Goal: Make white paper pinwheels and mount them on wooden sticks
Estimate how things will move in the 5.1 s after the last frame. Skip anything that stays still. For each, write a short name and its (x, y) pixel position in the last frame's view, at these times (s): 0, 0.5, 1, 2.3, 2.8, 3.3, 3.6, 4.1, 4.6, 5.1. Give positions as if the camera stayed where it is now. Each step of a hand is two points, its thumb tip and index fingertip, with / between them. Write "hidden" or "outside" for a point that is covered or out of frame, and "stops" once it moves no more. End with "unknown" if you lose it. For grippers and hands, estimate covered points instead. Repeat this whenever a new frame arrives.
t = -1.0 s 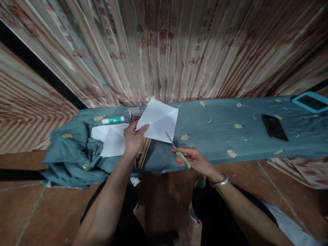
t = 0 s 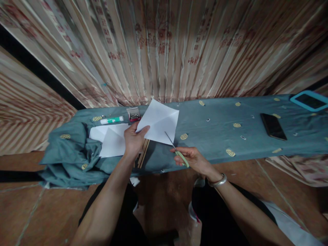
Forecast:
creased white paper square: (159, 122) (164, 126) (165, 127) (162, 125) (171, 145) (180, 127) (170, 129) (159, 123) (150, 120) (155, 122)
scissors with light green handles: (176, 149) (177, 149) (178, 149) (178, 151) (201, 135) (199, 128) (189, 131) (182, 137) (167, 160) (168, 156)
left hand: (149, 127)/(146, 123) (154, 129)/(151, 125) (155, 131)/(152, 127) (152, 129)/(148, 125) (161, 143)/(158, 137) (162, 135)/(163, 128) (177, 142)/(173, 136) (162, 132)/(156, 129) (154, 128)/(147, 124) (159, 131)/(152, 127)
right hand: (174, 159)/(170, 152) (174, 157)/(174, 155) (174, 156)/(173, 154) (177, 162)/(176, 156) (192, 146)/(192, 132) (189, 135)/(192, 128) (181, 136)/(184, 129) (173, 143)/(174, 139) (161, 166)/(160, 169) (163, 162)/(161, 164)

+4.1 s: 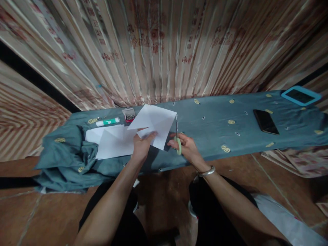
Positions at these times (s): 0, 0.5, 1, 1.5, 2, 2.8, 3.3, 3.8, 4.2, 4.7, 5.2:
creased white paper square: (155, 123) (146, 120) (151, 122) (150, 122) (149, 122) (154, 125) (155, 125) (156, 126) (157, 126) (158, 128) (159, 128)
scissors with light green handles: (177, 136) (163, 159) (164, 155) (164, 155) (164, 155) (165, 154) stops
left hand: (157, 132)/(152, 129) (149, 128)/(143, 124) (154, 131)/(148, 128) (154, 131)/(148, 127) (153, 130)/(147, 127) (154, 133)/(152, 130) (155, 134)/(152, 131) (157, 135)/(153, 132) (157, 136)/(153, 132) (158, 137)/(154, 134) (159, 137)/(156, 133)
right hand: (168, 142)/(170, 138) (157, 165)/(157, 168) (159, 161)/(158, 163) (158, 162)/(158, 163) (157, 163)/(159, 163) (159, 161)/(161, 162) (159, 160)/(161, 162) stops

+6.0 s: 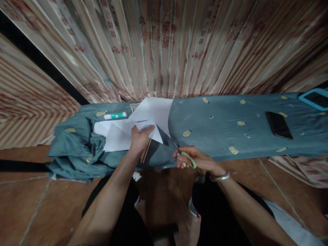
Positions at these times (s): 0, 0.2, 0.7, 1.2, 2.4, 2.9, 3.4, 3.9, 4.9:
creased white paper square: (153, 118) (154, 119) (176, 137) (176, 122) (158, 118) (159, 119) (158, 119) (157, 118) (163, 122)
scissors with light green handles: (179, 150) (198, 137) (198, 130) (202, 127) (178, 150) stops
left hand: (155, 126)/(151, 123) (156, 128)/(153, 124) (170, 142)/(170, 136) (173, 135)/(174, 132) (149, 120)/(148, 117) (151, 122)/(150, 118) (149, 122)/(150, 118) (149, 122)/(148, 117) (154, 125)/(155, 122)
right hand: (177, 158)/(175, 160) (197, 140)/(188, 142) (190, 137)/(190, 133) (190, 130)/(192, 128) (174, 155)/(173, 160) (173, 156)/(171, 159) stops

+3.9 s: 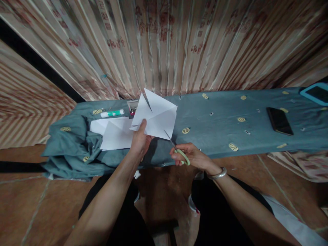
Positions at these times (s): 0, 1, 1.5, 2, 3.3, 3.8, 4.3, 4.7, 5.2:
creased white paper square: (155, 115) (161, 120) (160, 120) (162, 121) (163, 122) (163, 122) (163, 123) (163, 123) (161, 121)
left hand: (147, 119)/(146, 115) (152, 122)/(153, 120) (153, 123)/(154, 119) (155, 123)/(155, 120) (155, 124)/(156, 121) (155, 125)/(155, 121) (155, 125)/(156, 122) (155, 125)/(156, 121) (153, 124)/(153, 120)

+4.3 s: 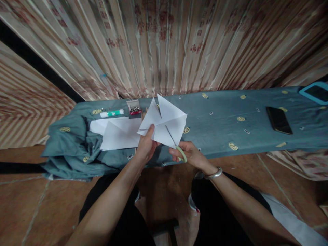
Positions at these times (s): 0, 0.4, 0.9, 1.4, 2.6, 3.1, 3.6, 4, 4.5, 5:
creased white paper square: (163, 122) (163, 122) (161, 121) (158, 119) (175, 121) (154, 115) (152, 113) (156, 115) stops
scissors with light green handles: (176, 146) (176, 146) (175, 147) (195, 141) (197, 120) (184, 129) (170, 149) (170, 146) stops
left hand: (155, 125)/(156, 122) (155, 124)/(156, 121) (153, 123)/(153, 120) (150, 122)/(150, 118) (173, 127)/(173, 124) (161, 125)/(155, 122) (158, 123)/(153, 121) (161, 124)/(157, 121) stops
right hand: (168, 152)/(172, 155) (168, 152)/(172, 155) (168, 155)/(171, 155) (187, 150)/(188, 145) (185, 124)/(189, 121) (176, 132)/(175, 133) (164, 154)/(164, 160) (165, 150)/(166, 158) (164, 150)/(165, 156) (163, 153)/(164, 156)

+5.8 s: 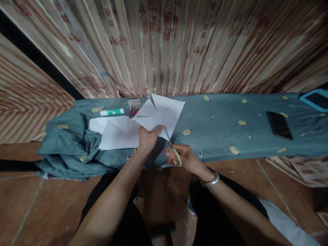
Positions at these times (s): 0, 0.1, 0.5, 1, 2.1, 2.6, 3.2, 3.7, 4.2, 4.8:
creased white paper square: (159, 116) (159, 116) (161, 118) (163, 118) (165, 119) (166, 120) (166, 120) (166, 120) stops
scissors with light green handles: (172, 148) (172, 148) (173, 147) (173, 146) (174, 145) (175, 144) (174, 144) (175, 145) (175, 145) (201, 139)
left hand: (163, 126)/(160, 123) (163, 126)/(159, 123) (165, 127)/(161, 125) (167, 129)/(162, 125) (168, 130)/(163, 128) stops
right hand: (164, 153)/(166, 156) (164, 153)/(166, 156) (164, 153)/(167, 156) (165, 152)/(167, 155) (166, 150)/(167, 153) (166, 150)/(169, 154) (166, 150)/(171, 156) (165, 150)/(172, 156) (165, 153)/(170, 154) (199, 145)/(204, 137)

